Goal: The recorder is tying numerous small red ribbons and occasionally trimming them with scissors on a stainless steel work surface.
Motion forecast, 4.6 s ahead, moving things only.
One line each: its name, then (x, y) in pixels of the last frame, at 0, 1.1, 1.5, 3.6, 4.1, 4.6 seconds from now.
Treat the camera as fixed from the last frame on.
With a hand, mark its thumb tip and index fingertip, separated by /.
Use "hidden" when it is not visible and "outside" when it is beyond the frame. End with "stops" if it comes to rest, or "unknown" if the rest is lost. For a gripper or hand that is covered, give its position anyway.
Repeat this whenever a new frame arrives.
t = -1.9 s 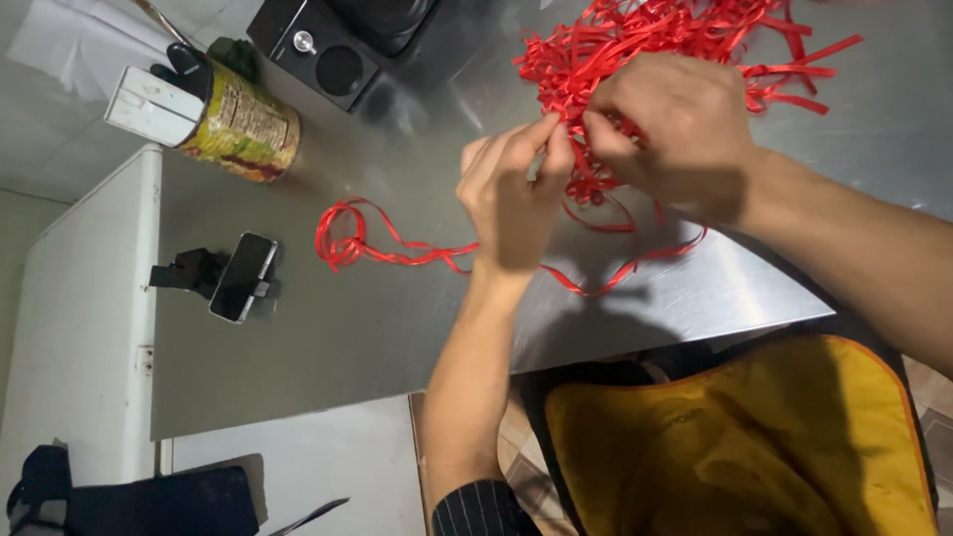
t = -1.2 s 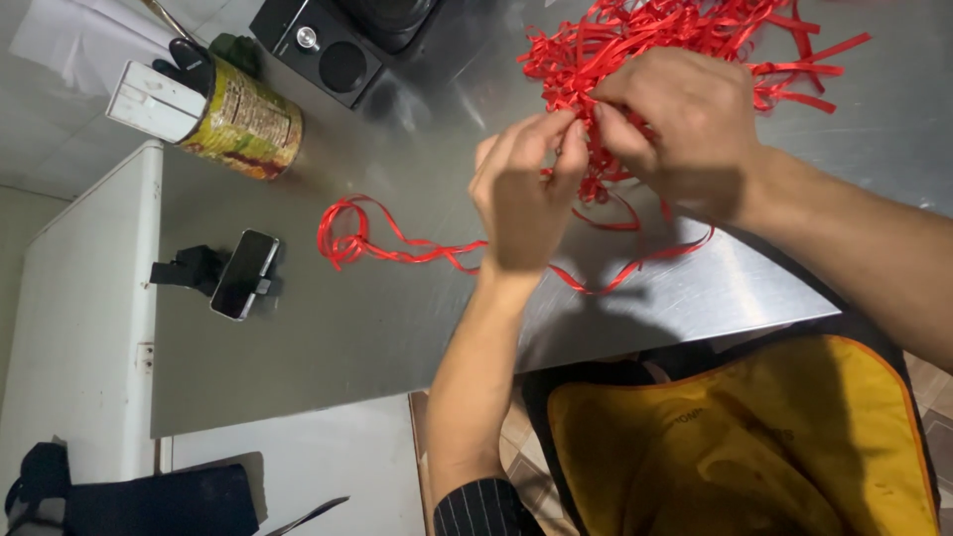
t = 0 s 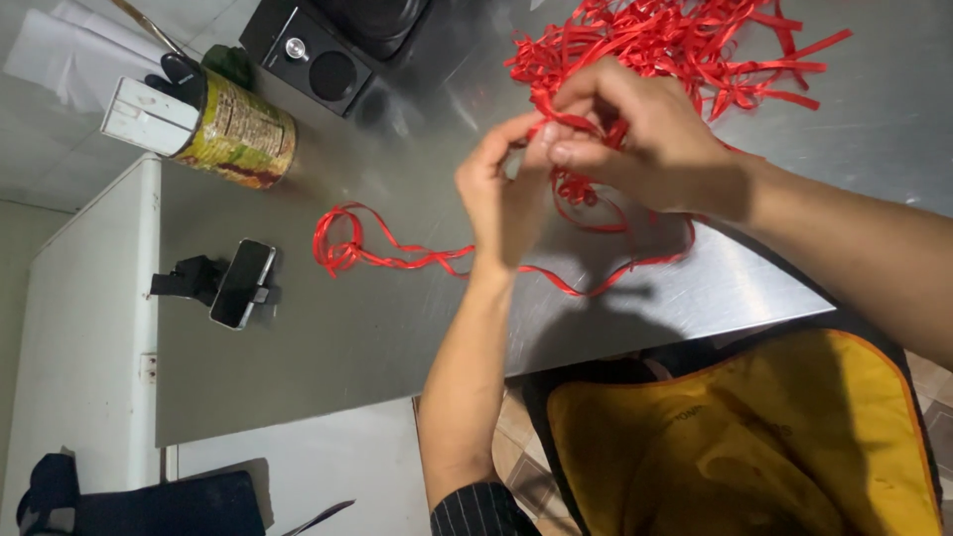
long red ribbon with coiled end: (438, 258) (435, 254) (436, 252) (441, 263) (460, 252) (472, 243)
left hand: (549, 131)/(546, 116) (563, 136)/(560, 125) (576, 137)/(576, 127) (581, 142)/(591, 147) (581, 116)/(595, 117) (588, 94)/(604, 103)
right hand: (556, 153)/(567, 109) (575, 119)/(565, 99) (589, 97)/(581, 91) unknown

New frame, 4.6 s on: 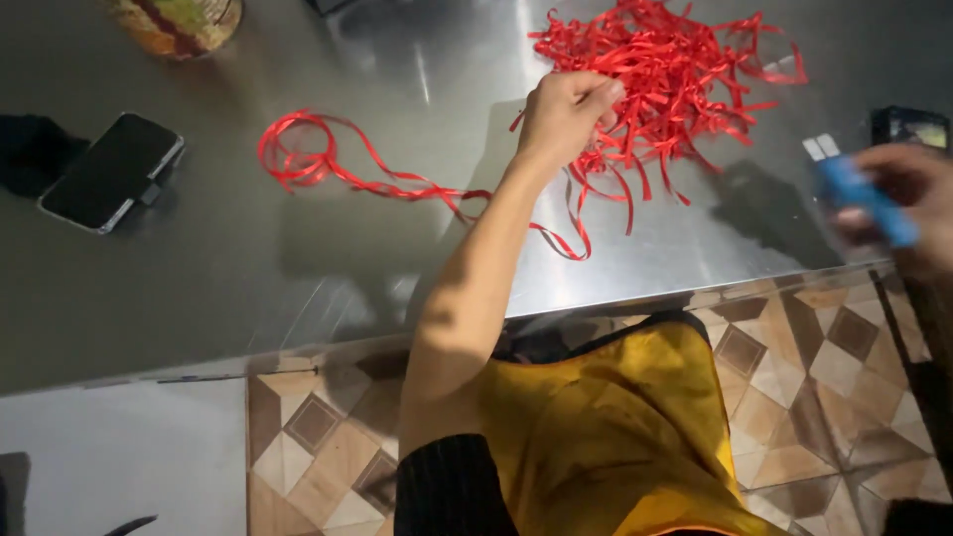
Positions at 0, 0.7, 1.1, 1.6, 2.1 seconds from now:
blue-handled scissors: (852, 186) (677, 166) (672, 164) stops
left hand: (620, 84)/(620, 99) (616, 106)/(616, 118) (620, 108)/(618, 124) (622, 112)/(621, 124) (622, 117)/(623, 128)
right hand: (802, 223)/(806, 178) (687, 200)/(687, 178) (680, 196)/(685, 175) stops

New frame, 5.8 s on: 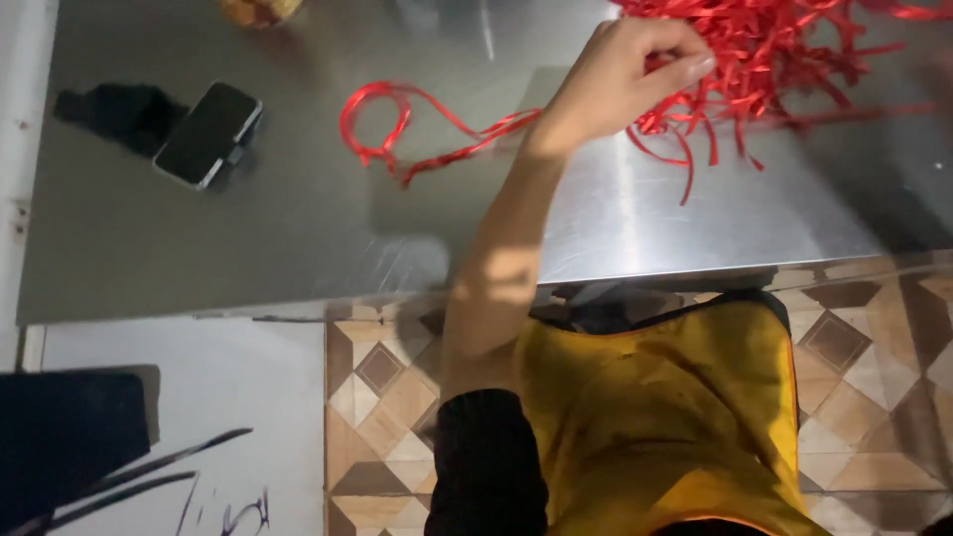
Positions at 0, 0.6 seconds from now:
long red ribbon with coiled end: (484, 140) (611, 71)
left hand: (704, 64)/(701, 58) (628, 25)/(632, 27)

